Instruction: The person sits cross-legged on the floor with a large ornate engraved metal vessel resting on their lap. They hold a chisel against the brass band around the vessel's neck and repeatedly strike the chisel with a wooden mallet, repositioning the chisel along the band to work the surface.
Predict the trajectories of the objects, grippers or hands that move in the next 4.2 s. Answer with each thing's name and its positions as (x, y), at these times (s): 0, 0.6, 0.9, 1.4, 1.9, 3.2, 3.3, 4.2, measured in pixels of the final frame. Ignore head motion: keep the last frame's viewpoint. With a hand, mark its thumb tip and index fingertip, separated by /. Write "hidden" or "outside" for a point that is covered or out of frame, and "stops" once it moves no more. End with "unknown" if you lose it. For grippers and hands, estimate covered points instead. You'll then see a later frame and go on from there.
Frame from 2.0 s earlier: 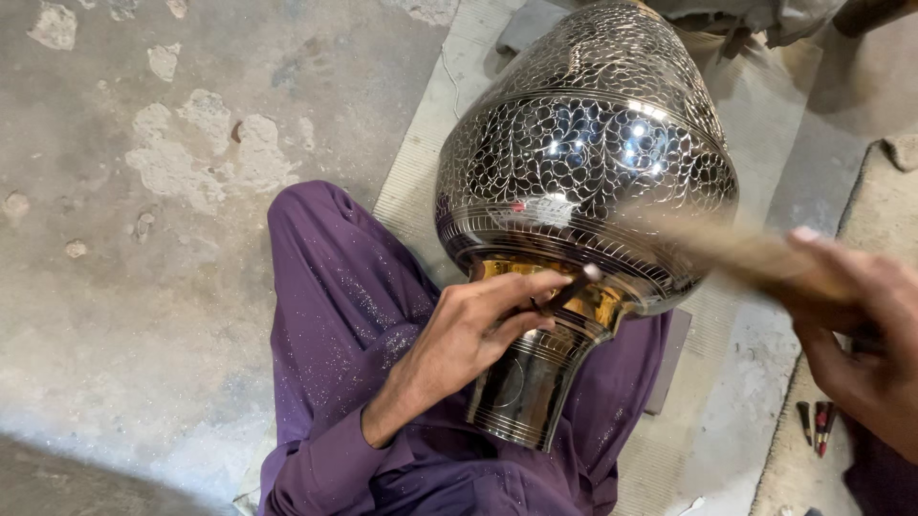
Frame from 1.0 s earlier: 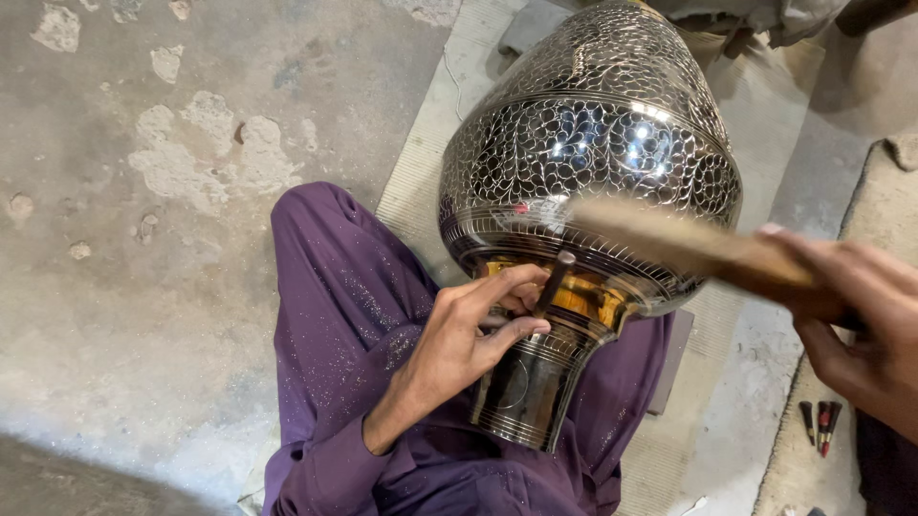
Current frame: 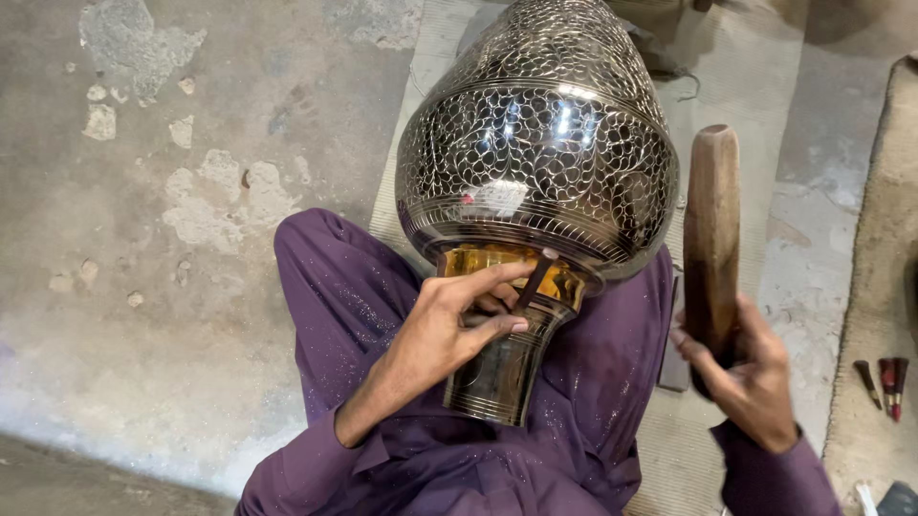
small dark metal chisel: (532, 284) (540, 284) (536, 291) (551, 296) (562, 300) (575, 310) (566, 312) (507, 274)
wooden mallet stick: (711, 255) (657, 261) (643, 271) (646, 278) (666, 286) (807, 251) (682, 296) (666, 133)
left hand: (525, 327)/(533, 264) (528, 324)/(538, 263) (525, 327)/(536, 268) (536, 335)/(555, 276) (535, 334)/(564, 281) (540, 337)/(577, 289) (541, 339)/(577, 289) (517, 319)/(498, 267)
right hand: (687, 340)/(698, 301) (699, 318)/(702, 248) (705, 321)/(701, 260) (698, 328)/(693, 265) (705, 331)/(706, 274) (732, 315)/(761, 306) (746, 322)/(744, 279) (710, 232)/(713, 154)

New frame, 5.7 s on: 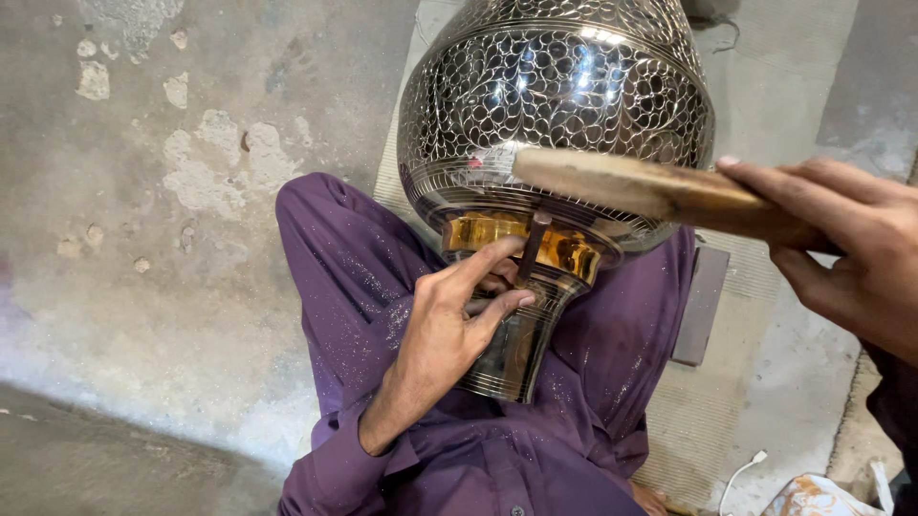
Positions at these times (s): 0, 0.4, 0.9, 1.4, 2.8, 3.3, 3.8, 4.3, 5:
small dark metal chisel: (531, 249) (524, 250) (513, 257) (500, 259) (559, 266) (597, 297) (602, 319) (536, 261) (541, 260)
wooden mallet stick: (674, 196) (685, 146) (678, 122) (673, 136) (740, 176) (789, 281) (766, 338) (744, 302) (649, 223)
left hand: (531, 298)/(525, 239) (526, 298)/(516, 240) (525, 303)/(506, 242) (520, 302)/(495, 244) (546, 306)/(554, 247) (548, 328)/(595, 279) (548, 334)/(600, 305) (527, 311)/(534, 244) (532, 307)/(535, 243)
right hand: (781, 244)/(732, 164) (742, 241)/(746, 179) (748, 220)/(749, 131) (743, 231)/(734, 147) (709, 286)/(732, 230) (693, 325)/(741, 281) (680, 336)/(706, 323) (631, 345)/(637, 331) (741, 270)/(716, 191)

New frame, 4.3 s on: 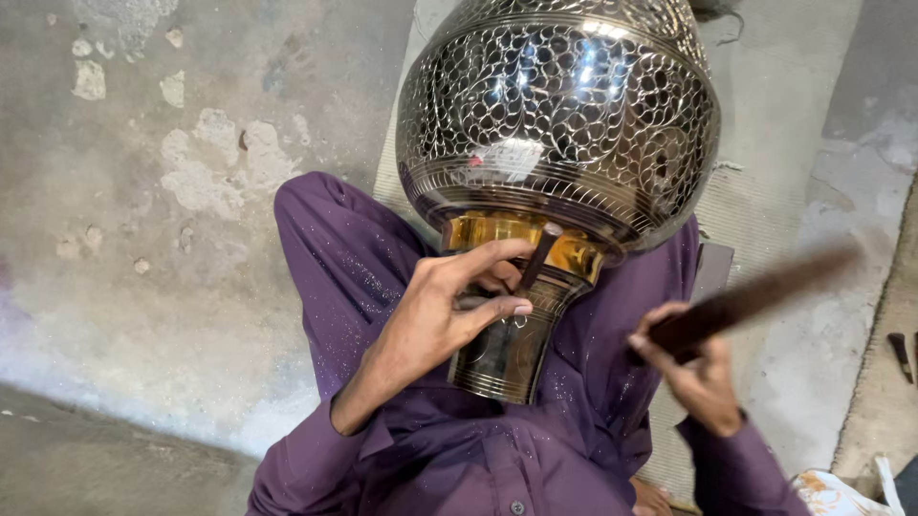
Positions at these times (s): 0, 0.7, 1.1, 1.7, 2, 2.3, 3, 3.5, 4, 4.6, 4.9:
small dark metal chisel: (538, 259) (543, 258) (512, 256) (499, 261) (510, 263) (511, 264) (527, 262) (542, 265) (565, 275) (584, 299) (580, 292)
wooden mallet stick: (749, 298) (652, 220) (654, 140) (617, 203) (626, 213) (671, 172) (742, 147) (705, 226) (707, 256) (695, 284) (791, 260)
left hand: (529, 310)/(536, 242) (534, 306)/(537, 241) (521, 306)/(504, 244) (518, 306)/(492, 251) (519, 309)/(500, 250) (518, 312)/(500, 249) (530, 309)/(526, 251) (535, 313)/(538, 248) (544, 317)/(560, 261) (547, 333)/(589, 280) (543, 331)/(574, 273)
right hand: (635, 342)/(641, 328) (747, 266)/(721, 186) (743, 226)/(717, 154) (734, 220)/(681, 164) (736, 240)/(679, 167) (763, 251)/(736, 156) (765, 255)/(786, 167) (746, 298)/(736, 212) (719, 321)/(718, 254) (715, 318)/(737, 270) (724, 324)/(754, 284)

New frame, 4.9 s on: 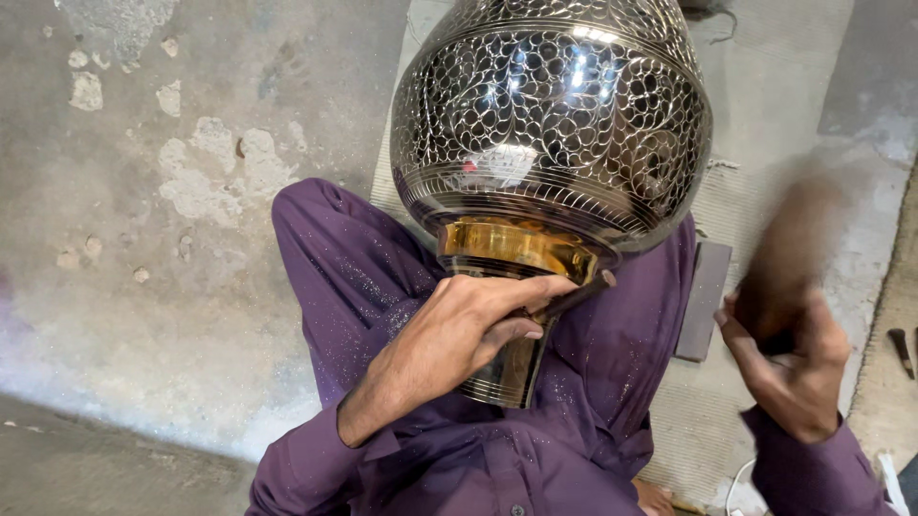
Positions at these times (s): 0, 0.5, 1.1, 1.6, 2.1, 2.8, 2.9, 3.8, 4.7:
large engraved metal vase: (548, 148) (548, 148) (550, 152) (545, 164) (547, 131) (548, 121) stops
small dark metal chisel: (578, 294) (564, 289) (360, 157) (394, 114) (369, 46) (351, 79) (361, 128) (595, 210) (606, 198)
wooden mallet stick: (789, 258) (823, 246) (794, 144) (777, 170) (717, 125) (739, 195) (775, 237) (682, 213) (714, 151)
left hand: (541, 333)/(571, 275) (537, 330)/(557, 271) (333, 109)/(370, 120) (418, 90)/(449, 79) outside/(411, 35) (339, 58)/(385, 90) (361, 127)/(389, 140) (563, 248)/(595, 187) (568, 237)/(603, 178)
right hand: (724, 323)/(753, 283) (730, 314)/(759, 265) (741, 241)/(742, 169) (727, 236)/(726, 189) (675, 150)/(648, 109) (678, 227)/(703, 189) (669, 261)/(704, 233) (655, 308)/(689, 277) (698, 237)/(732, 228)

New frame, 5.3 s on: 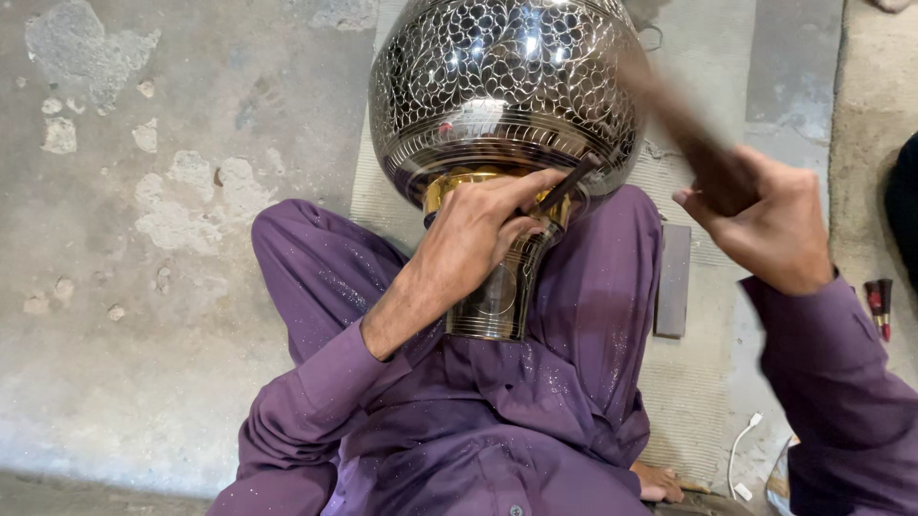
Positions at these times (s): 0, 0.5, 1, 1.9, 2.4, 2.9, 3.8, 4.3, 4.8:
small dark metal chisel: (565, 185) (563, 190) (559, 187) (576, 194) (567, 184) (560, 182) (565, 187) (561, 187) (547, 187)
wooden mallet stick: (686, 132) (706, 134) (714, 154) (745, 112) (702, 129) (688, 128) (681, 121) (787, 61) (747, 78)
left hand: (539, 227)/(559, 169) (538, 231)/(553, 172) (538, 231)/(549, 172) (546, 237)/(572, 177) (544, 231)/(560, 170) (540, 228)/(551, 166) (545, 231)/(562, 169) (540, 231)/(554, 169) (541, 230)/(540, 165)
right hand: (680, 197)/(703, 199) (692, 203)/(716, 189) (691, 209)/(705, 191) (706, 199)/(732, 184) (698, 187)/(719, 167) (699, 183)/(714, 166) (725, 180)/(749, 145) (710, 176)/(737, 160) (697, 176)/(712, 165)

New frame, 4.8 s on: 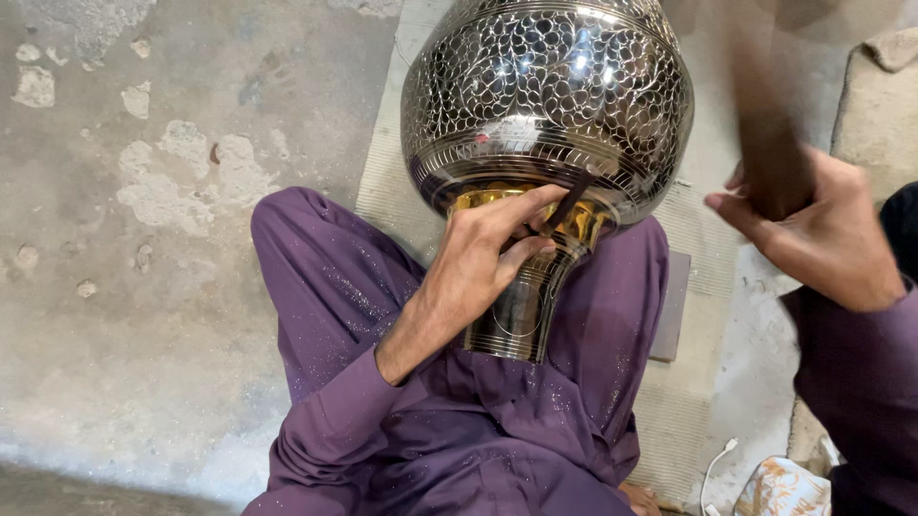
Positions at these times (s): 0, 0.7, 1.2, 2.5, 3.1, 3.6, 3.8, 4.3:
small dark metal chisel: (565, 205) (562, 200) (573, 202) (555, 201) (562, 199) (554, 199) (551, 200) (545, 203)
wooden mallet stick: (767, 122) (669, 167) (709, 147) (681, 158) (694, 147) (668, 149) (660, 156) (671, 165)
left hand: (554, 247)/(562, 182) (551, 247)/(555, 183) (551, 240)/(568, 181) (546, 243)/(549, 181) (543, 236)/(555, 180) (543, 238)/(545, 180) stops
right hand: (707, 210)/(723, 201) (720, 219)/(744, 184) (757, 213)/(761, 141) (767, 210)/(754, 122) (780, 200)/(770, 117) (761, 193)/(736, 115) (754, 201)/(738, 118) (770, 213)/(742, 130)

